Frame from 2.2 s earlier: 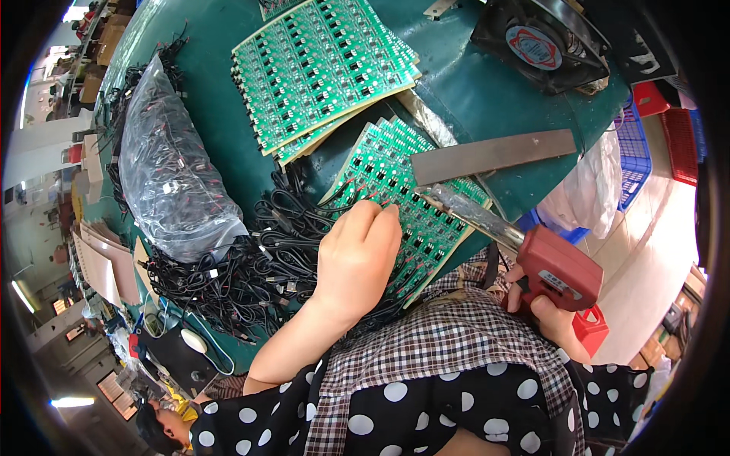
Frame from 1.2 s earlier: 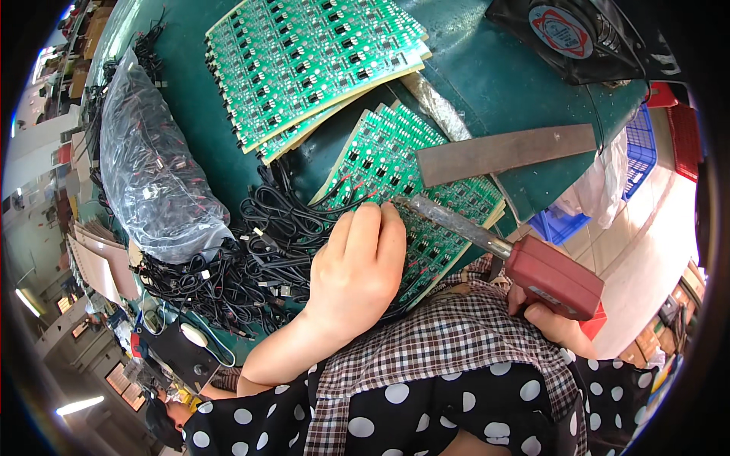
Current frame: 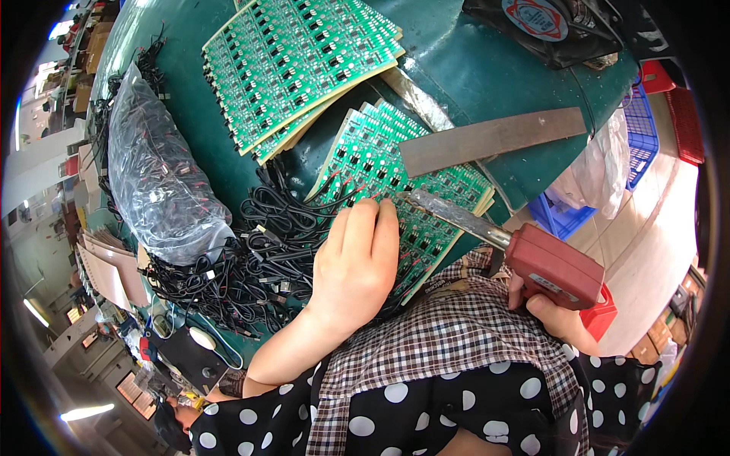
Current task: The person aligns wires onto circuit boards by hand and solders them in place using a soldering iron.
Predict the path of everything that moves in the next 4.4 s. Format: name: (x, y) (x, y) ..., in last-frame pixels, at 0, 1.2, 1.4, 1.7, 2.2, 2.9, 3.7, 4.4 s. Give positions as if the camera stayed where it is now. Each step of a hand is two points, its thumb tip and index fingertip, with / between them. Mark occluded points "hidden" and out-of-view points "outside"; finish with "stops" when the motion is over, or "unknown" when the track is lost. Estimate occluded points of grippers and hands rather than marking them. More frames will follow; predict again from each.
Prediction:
red soldering gun: (549, 263) (538, 261) (543, 264) (539, 259) (657, 249) (678, 149) (681, 163) (695, 172)
left hand: (381, 225)/(385, 205) (380, 233)/(386, 201) (382, 237)/(387, 201) (372, 238)/(374, 215) (377, 231)/(384, 209) (381, 229)/(388, 209) (383, 231)/(389, 210) (380, 224)/(386, 204)
right hand: (520, 310)/(520, 236) (507, 303)/(510, 241) (509, 306)/(515, 245) (507, 295)/(518, 231) (635, 263)/(643, 218) (659, 153)/(671, 132) (663, 171)/(675, 150) (677, 180)/(686, 158)

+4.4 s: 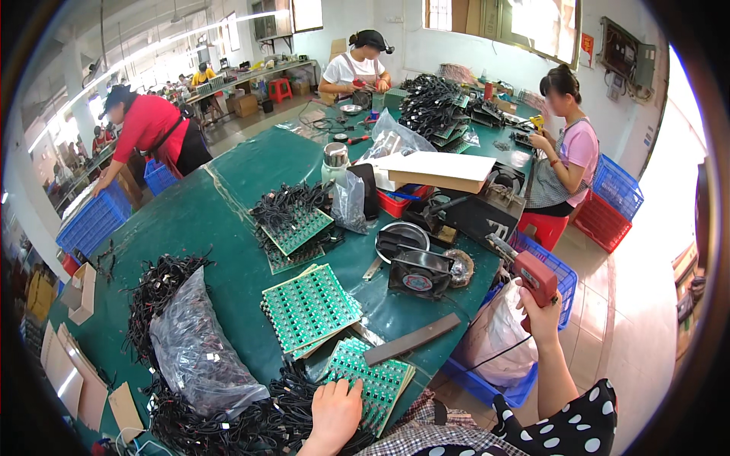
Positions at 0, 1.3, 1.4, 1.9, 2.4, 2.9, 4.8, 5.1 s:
red soldering gun: (534, 275) (661, 177) (670, 166) (527, 280) (536, 298) (512, 313) (479, 383) (477, 388)
left hand: (357, 398)/(359, 385) (355, 387)/(358, 381) (362, 383)/(362, 379) (295, 372)/(284, 359) (165, 287)/(163, 288) (115, 279)/(113, 275) (359, 406)/(365, 388) (357, 408)/(363, 389)

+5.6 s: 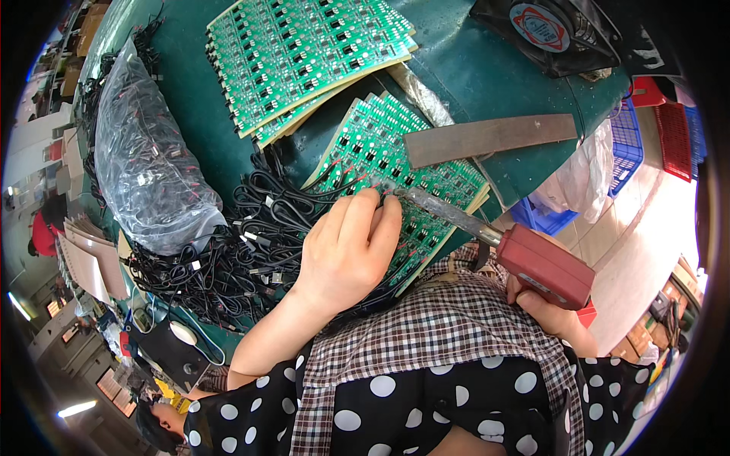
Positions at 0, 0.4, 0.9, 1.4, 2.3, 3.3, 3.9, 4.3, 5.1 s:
red soldering gun: (540, 263) (550, 261) (537, 261) (554, 252) (544, 260) (571, 211) (570, 217) (566, 231) (575, 224)
left hand: (376, 230)/(391, 199) (376, 224)/(391, 194) (378, 222)/(392, 193) (374, 215)/(390, 189) (389, 216)/(402, 189) (147, 213)/(142, 208) (92, 172)/(97, 172) (74, 195)/(72, 182) (77, 229)/(66, 221)
right hand: (509, 304)/(512, 248) (523, 311)/(513, 253) (507, 304)/(512, 241) (522, 298)/(517, 248) (515, 297)/(518, 235) (555, 241)/(551, 208) (544, 250)/(554, 203) (539, 260)/(551, 211) (555, 252)/(556, 218)

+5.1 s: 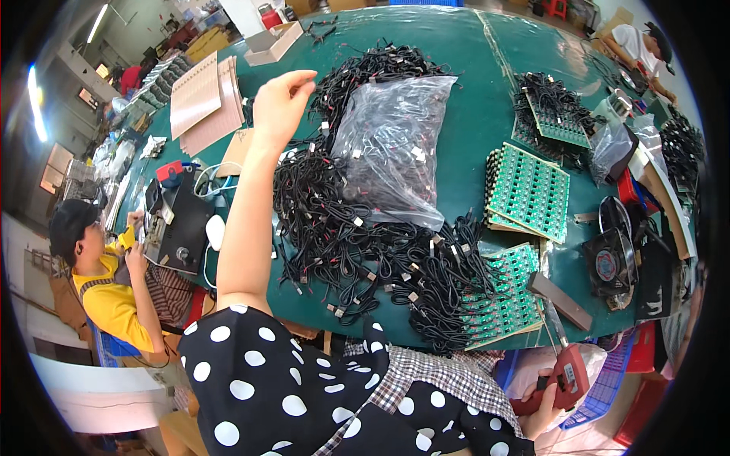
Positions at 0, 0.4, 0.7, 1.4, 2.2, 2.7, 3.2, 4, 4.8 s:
bundled black USB cable: hidden hidden (315, 169) (257, 175) (278, 201) (305, 242) (312, 272) (380, 174) (386, 237)
left hand: (311, 87)/(310, 71) (310, 169)/(313, 158) (311, 172)/(311, 163) (253, 138)/(260, 140) (287, 175)/(294, 170) (321, 229)/(325, 225) (322, 262)/(327, 253) (350, 209)/(409, 162) (423, 232)/(424, 243)

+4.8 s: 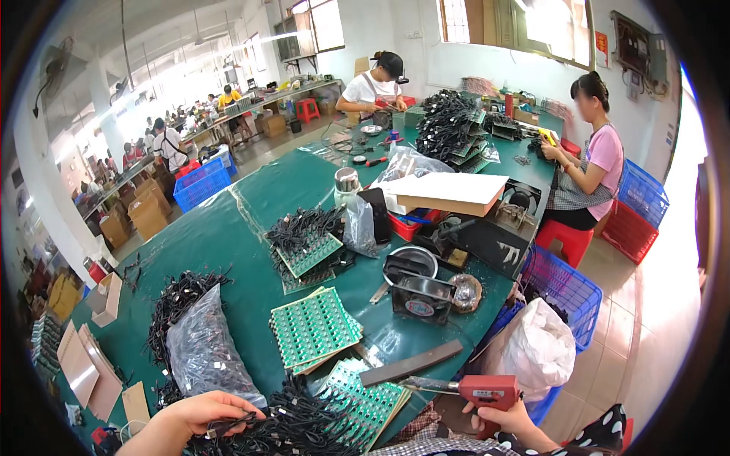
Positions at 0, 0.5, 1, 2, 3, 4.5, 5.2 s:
red soldering gun: (487, 391) (494, 383) (508, 377) (442, 291) (372, 272) (366, 283) (392, 246)
left hand: (248, 411)/(263, 414) (302, 78)/(288, 77) (256, 163)/(256, 158) (451, 371)/(448, 353) (387, 302)/(378, 290) (399, 304)/(383, 302) (406, 299)/(392, 296)
right hand: (479, 412)/(474, 395) (484, 401)/(475, 400) (498, 396)/(492, 376) (446, 367)/(430, 348) (440, 139)/(440, 137) (416, 89)/(429, 93) (439, 125)/(445, 122)

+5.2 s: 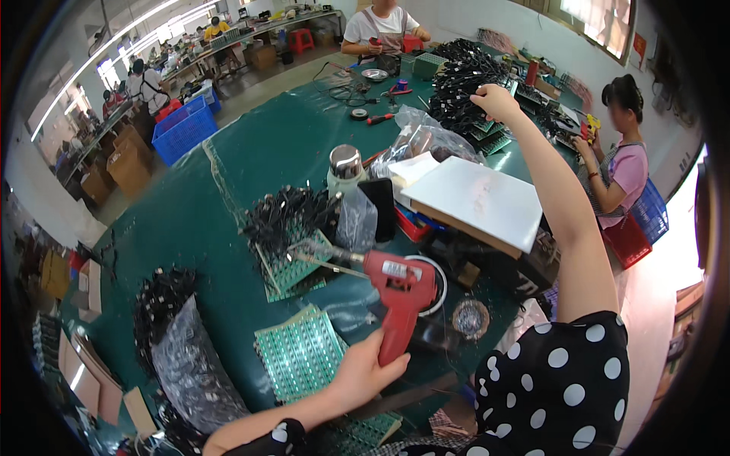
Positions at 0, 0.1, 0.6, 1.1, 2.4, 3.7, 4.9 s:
red soldering gun: (399, 280) (410, 280) (422, 393) (466, 432) (481, 455) (458, 400) (465, 423)
left hand: (410, 357)/(393, 342) (418, 362)/(402, 346) (418, 441)/(410, 425) outside/(429, 453) outside outside (303, 432)/(302, 431)
right hand: (471, 99)/(477, 95) (485, 113)/(486, 98) (508, 410)/(506, 408) (465, 410)/(465, 405) outside/(470, 441) (454, 423)/(447, 391) (454, 445)/(450, 413)

